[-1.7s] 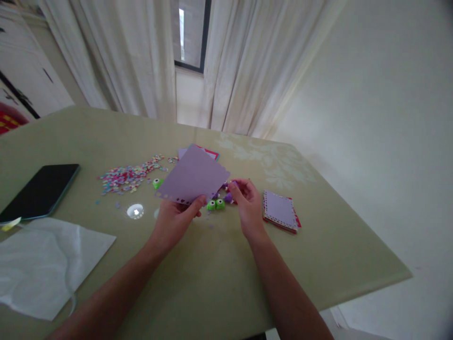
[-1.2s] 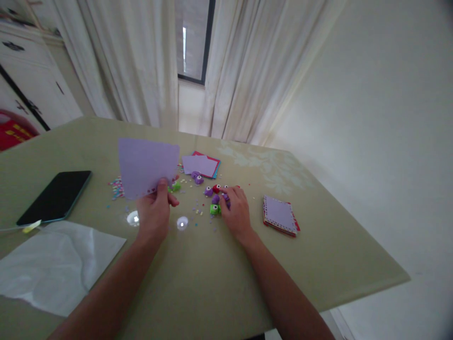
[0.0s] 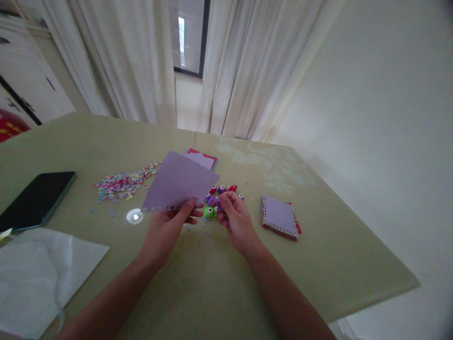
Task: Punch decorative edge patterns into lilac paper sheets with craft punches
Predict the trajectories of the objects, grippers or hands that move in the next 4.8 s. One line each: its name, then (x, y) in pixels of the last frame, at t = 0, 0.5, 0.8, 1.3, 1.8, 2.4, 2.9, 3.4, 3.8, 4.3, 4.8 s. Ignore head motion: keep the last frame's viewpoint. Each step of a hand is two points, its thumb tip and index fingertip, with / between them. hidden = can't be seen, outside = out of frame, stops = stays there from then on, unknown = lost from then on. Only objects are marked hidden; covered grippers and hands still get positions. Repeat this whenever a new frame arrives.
lilac paper sheet with punched edges: (180, 183) (183, 184) (187, 187) (184, 185) (183, 183) (188, 184) (197, 190) (199, 190) (192, 185) (156, 168) (135, 167)
purple craft punch: (221, 202) (215, 200) (215, 203) (213, 201) (212, 201) (213, 202) (214, 204) (213, 207) (217, 203) (226, 199) hidden
left hand: (198, 199)/(197, 204) (203, 203)/(200, 207) (203, 206)/(199, 212) (203, 206)/(200, 213) (201, 204)/(199, 208) (203, 206)/(200, 213) (206, 211)/(199, 224) (207, 211)/(202, 220) (204, 207)/(203, 215) (171, 184)/(182, 196) (164, 183)/(172, 187)
right hand: (221, 193)/(220, 201) (217, 197)/(218, 196) (218, 198)/(216, 200) (212, 203)/(213, 198) (213, 202)/(214, 198) (213, 204)/(215, 199) (212, 203)/(215, 209) (210, 204)/(216, 212) (216, 200)/(217, 200) (221, 201)/(219, 193) (185, 181)/(186, 174)

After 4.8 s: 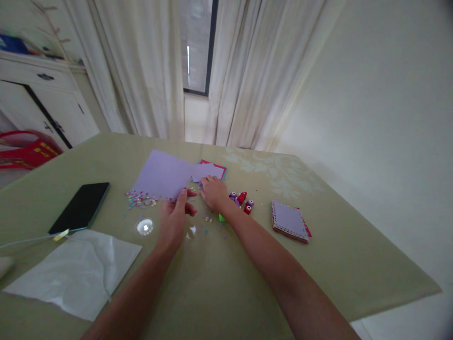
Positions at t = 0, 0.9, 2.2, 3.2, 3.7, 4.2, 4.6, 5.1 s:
lilac paper sheet with punched edges: (164, 177) (202, 198) (214, 194) (202, 190) (205, 192) (209, 194) (208, 200) (209, 201)
purple craft punch: (202, 184) (227, 209) (239, 206) (230, 209) (230, 213) (230, 214) (232, 211) (232, 210)
left hand: (188, 189)/(192, 193) (208, 211)/(211, 219) (217, 209)/(208, 208) (217, 205)/(210, 204) (219, 208)/(216, 211) (221, 212)/(218, 214) (226, 216)/(221, 216) (226, 215)/(222, 216)
right hand: (200, 189)/(200, 182) (229, 211)/(227, 206) (234, 207)/(230, 199) (231, 211)/(231, 208) (225, 217)/(224, 209) (224, 219)/(225, 214) (232, 211)/(232, 209) (231, 211)/(232, 213)

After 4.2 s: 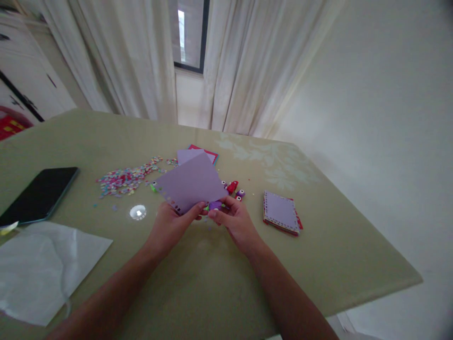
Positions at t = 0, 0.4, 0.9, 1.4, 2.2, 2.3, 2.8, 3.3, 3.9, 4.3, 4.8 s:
lilac paper sheet with punched edges: (193, 183) (191, 190) (193, 191) (196, 191) (190, 185) (189, 185) (212, 211) (179, 177) (178, 180) (178, 182) (185, 183)
purple craft punch: (215, 206) (217, 203) (217, 202) (217, 205) (228, 195) (228, 193) hidden hidden hidden hidden hidden
green craft punch: (167, 182) (167, 182) (167, 182) (167, 182) (167, 182) (167, 182) (167, 182) (187, 188) (213, 196) (211, 199) (211, 200)
left hand: (206, 203)/(202, 205) (211, 208)/(206, 207) (211, 207)/(207, 207) (211, 210)/(210, 205) (208, 204)/(201, 207) (208, 204)/(202, 206) (225, 228)/(224, 236) (197, 195)/(196, 208) (199, 198)/(187, 215) (201, 200)/(191, 215) (204, 202)/(193, 214)
right hand: (207, 212)/(210, 205) (217, 204)/(219, 200) (216, 203)/(218, 204) (216, 202)/(217, 211) (224, 195)/(227, 191) (225, 194)/(227, 189) unknown

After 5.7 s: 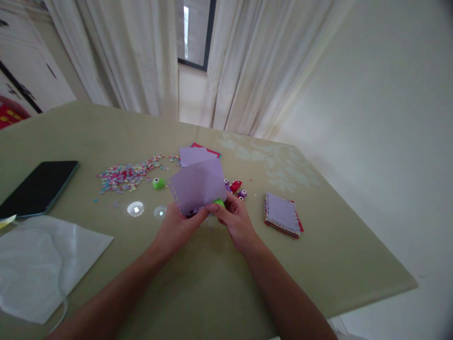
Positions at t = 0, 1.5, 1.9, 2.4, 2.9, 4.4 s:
green craft punch: (159, 183) hidden (231, 200) (226, 205) (226, 208) (250, 190)
right hand: (210, 204)/(214, 203) (210, 210)/(213, 201) (228, 200)/(224, 196) (222, 207)/(223, 206) (224, 205)/(223, 209) (246, 188)/(245, 186)

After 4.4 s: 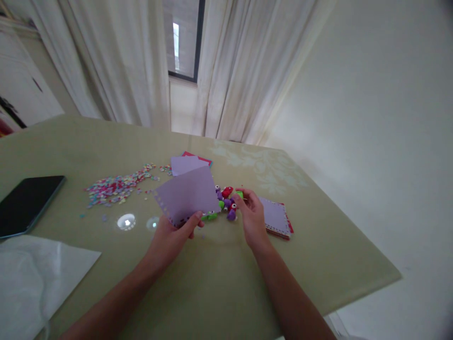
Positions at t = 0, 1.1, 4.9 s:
lilac paper sheet with punched edges: (188, 195) (230, 193) hidden
left hand: (203, 213)/(199, 226) (203, 215)/(204, 213) unknown

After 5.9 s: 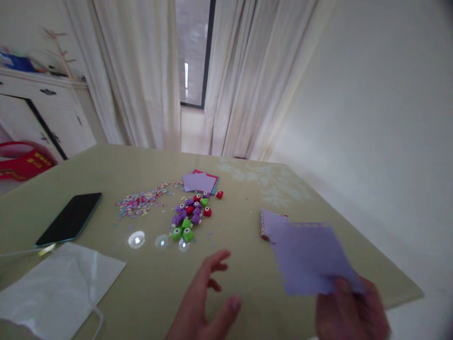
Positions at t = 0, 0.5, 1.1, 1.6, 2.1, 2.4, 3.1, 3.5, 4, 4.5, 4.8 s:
lilac paper sheet with punched edges: (313, 258) (186, 208) (210, 224) (185, 191) (184, 191) (189, 203) stops
green craft punch: (188, 234) (188, 234) (188, 234) (188, 234) (196, 241) (199, 236) (210, 223) (207, 226) stops
left hand: (234, 285)/(224, 244) (182, 208)/(174, 230) (203, 227)/(196, 242) (183, 208)/(178, 216) (185, 209)/(177, 208) (189, 211)/(185, 214) (196, 217)/(190, 226) (197, 216)/(193, 223) (196, 217)/(193, 230) stops
right hand: (320, 271)/(318, 263) (215, 229)/(214, 220) (224, 221)/(222, 230) (209, 233)/(206, 224) (194, 250)/(194, 242) (196, 241)/(194, 229) (208, 223)/(206, 219) (205, 228)/(203, 224) stops

